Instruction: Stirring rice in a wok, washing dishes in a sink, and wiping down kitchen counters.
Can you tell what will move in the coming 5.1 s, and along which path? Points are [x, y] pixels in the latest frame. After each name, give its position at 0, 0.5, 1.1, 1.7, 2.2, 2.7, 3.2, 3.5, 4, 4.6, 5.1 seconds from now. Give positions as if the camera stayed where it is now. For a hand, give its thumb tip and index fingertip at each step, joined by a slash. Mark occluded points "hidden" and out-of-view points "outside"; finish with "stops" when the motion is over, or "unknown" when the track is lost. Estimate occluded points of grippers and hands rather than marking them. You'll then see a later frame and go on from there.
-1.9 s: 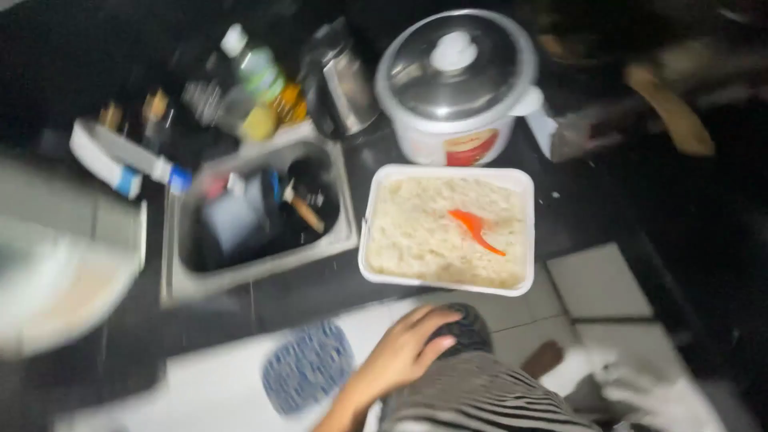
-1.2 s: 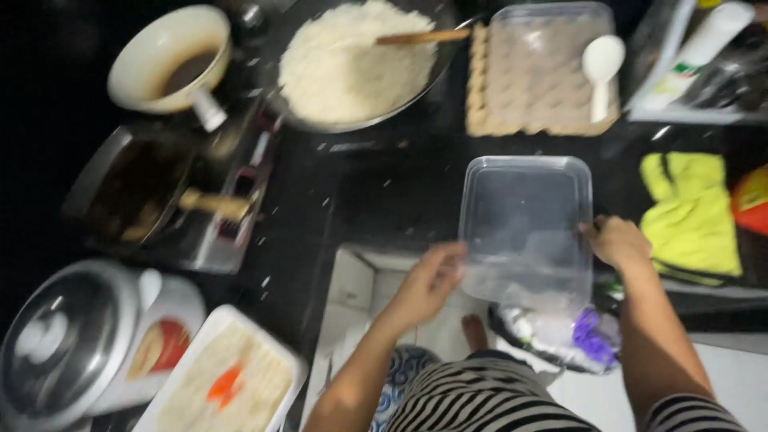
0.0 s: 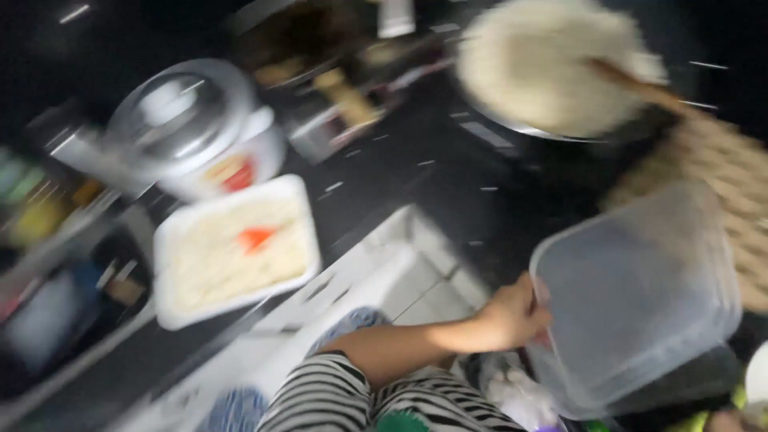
clear plastic lid: [634, 298] outside outside [11, 330] [34, 312] outside outside outside [36, 299] outside outside
left hand: [545, 305]/[536, 289] [115, 429]/[146, 417] outside [2, 297]/[5, 294] outside/[17, 317] [26, 347]/[33, 334] outside outside [56, 329]/[72, 326] [14, 303]/[61, 297] [2, 368]/[14, 341]

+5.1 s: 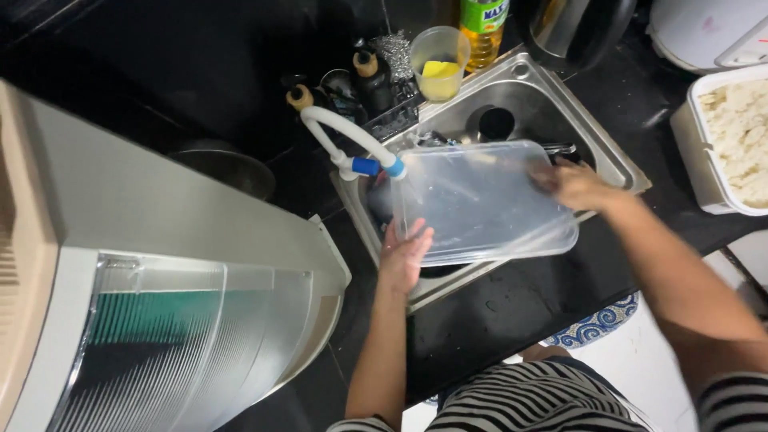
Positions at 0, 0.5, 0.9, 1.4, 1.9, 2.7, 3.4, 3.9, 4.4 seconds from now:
clear plastic lid: [482, 202] [473, 198] [473, 204] [461, 224] [480, 186] [519, 228] [450, 218] [438, 224] [463, 224]
left hand: [418, 238]/[402, 214] [423, 255]/[394, 229] [419, 258]/[393, 230] [452, 179]/[427, 159] [519, 222]/[503, 189] [432, 231]/[437, 226] [385, 254]/[383, 242] [373, 266]/[371, 259] [458, 224]/[433, 210]
right hand: [553, 191]/[521, 180] [431, 239]/[420, 211] [533, 190]/[549, 159] [528, 222]/[531, 193] [549, 201]/[557, 164] [626, 202]/[615, 212] [412, 266]/[395, 240] [497, 197]/[503, 173] [526, 195]/[522, 187]

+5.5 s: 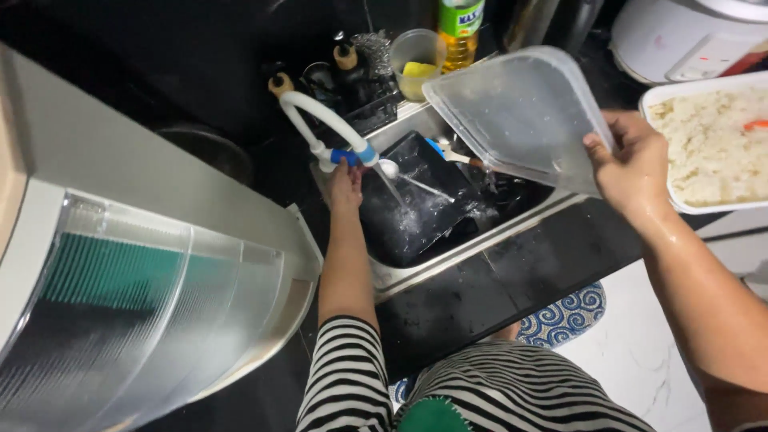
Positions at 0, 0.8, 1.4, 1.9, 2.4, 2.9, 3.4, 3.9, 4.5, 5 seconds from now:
clear plastic lid: [522, 120] [484, 200] [480, 200] [472, 198] [482, 210] [538, 211] [554, 196] [568, 183] [760, 212] [752, 151]
orange plastic spoon: [756, 125] [756, 125] [756, 125] [756, 125] [756, 125] [756, 125] [750, 137] [761, 118] outside outside
left hand: [343, 157]/[349, 160] [454, 188]/[447, 188] [449, 191]/[451, 187] [445, 191]/[446, 191] [418, 183]/[442, 165] [461, 210]/[455, 187] unknown
right hand: [591, 133]/[594, 116] [548, 249]/[534, 251] [576, 241]/[558, 242] [590, 241]/[570, 240] [567, 260]/[549, 263] [660, 298]/[616, 266] outside outside outside outside

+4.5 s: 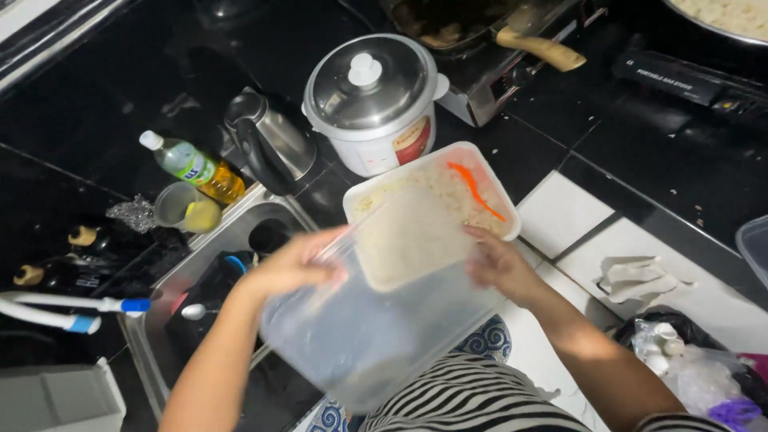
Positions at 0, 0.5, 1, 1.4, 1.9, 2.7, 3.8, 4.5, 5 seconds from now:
clear plastic lid: [756, 250] [756, 250] [756, 250] [756, 250] [756, 250] [756, 250] [756, 250] [756, 250] outside
clear plastic lid: [382, 294] [432, 221] [425, 227] [443, 232] [555, 179] [624, 165] [583, 158] [582, 155] [577, 149]
white tub of rice: [430, 217] [432, 225] [425, 230] [442, 234] [554, 182] [622, 167] [582, 161] [580, 157] [575, 151]
left hand: [338, 277]/[344, 225] [365, 237]/[343, 234] [358, 230]/[347, 241] [376, 236]/[382, 249] [484, 177]/[485, 188] [557, 151]/[552, 159] [514, 142]/[509, 154] [518, 139]/[513, 149] [511, 132]/[507, 142]
right hand: [471, 267]/[464, 229] [490, 205]/[497, 186] [485, 205]/[487, 195] [511, 207]/[518, 199] [634, 165]/[636, 155] outside [767, 111]/outside [758, 142]/outside outside

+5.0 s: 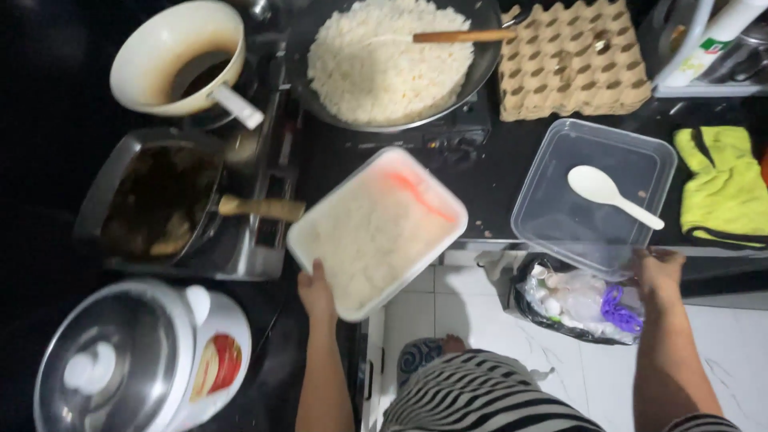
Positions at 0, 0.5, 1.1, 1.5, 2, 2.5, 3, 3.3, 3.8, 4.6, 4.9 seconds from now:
clear plastic lid: [593, 198] [600, 201] [401, 224] [377, 219] [366, 234] [471, 239] [608, 209] [633, 202] [648, 71] [634, 37] [690, 8]
clear plastic lid: [377, 233] [382, 215] [381, 210] [383, 208] [361, 237] [458, 249] [574, 217] [593, 211] [598, 91] [565, 63] [605, 38]
white tub of rice: [377, 235] [382, 217] [381, 212] [383, 210] [360, 240] [457, 251] [573, 219] [587, 213] [596, 94] [562, 71] [602, 49]
yellow cleaning cloth: [722, 186] [722, 186] [722, 186] [722, 186] [722, 186] [722, 186] [722, 186] [722, 186] [722, 186] [726, 183] [691, 149]
left hand: [315, 261]/[320, 267] [302, 263]/[315, 265] [299, 295]/[313, 276] [319, 263]/[306, 255] [318, 259]/[318, 248] [406, 253]/[388, 251] [549, 145]/[538, 148] [578, 112]/[569, 111] outside outside outside
right hand: [634, 241]/[659, 244] [634, 286]/[646, 268] [429, 302]/[445, 284] [461, 275]/[466, 262] [424, 174]/[423, 180] [545, 181]/[535, 179] [681, 229]/[682, 201] [730, 212]/[744, 190] [697, 132]/[704, 124] [689, 185]/[704, 140] [664, 132]/[670, 107]

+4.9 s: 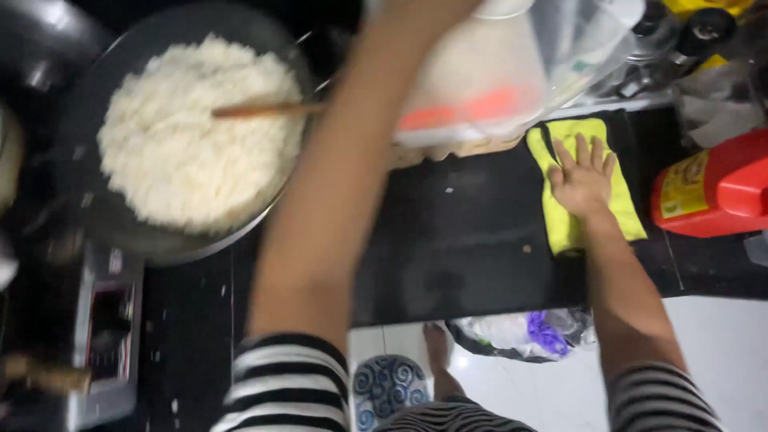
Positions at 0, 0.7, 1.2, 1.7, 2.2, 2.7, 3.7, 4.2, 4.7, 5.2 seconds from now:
clear plastic lid: [468, 66] [412, 56] [412, 56] [412, 56] [412, 56] [412, 56] hidden hidden hidden hidden
white tub of rice: [468, 78] [355, 127] [355, 127] [355, 127] [355, 127] [355, 127] [355, 127] [355, 127] [355, 127] hidden
yellow cleaning cloth: [584, 186] [368, 258] [295, 290] [376, 264] [385, 283] [347, 276] [314, 287] [316, 285] [304, 291] [266, 284]
left hand: [497, 64]/[500, 59] outside outside [177, 429]/[184, 406] [175, 229]/[171, 224] [171, 249]/[172, 242] [210, 236]/[204, 228] [206, 238]/[201, 230] [209, 238]/[208, 230] [202, 414]/[186, 401]
right hand: [553, 169]/[558, 137] [347, 251]/[334, 232] [285, 271]/[276, 257] [366, 246]/[360, 230] [371, 288]/[363, 269] [323, 276]/[314, 264] [294, 284]/[283, 267] [296, 280]/[288, 265] [280, 283]/[278, 268] [234, 285]/[229, 266]

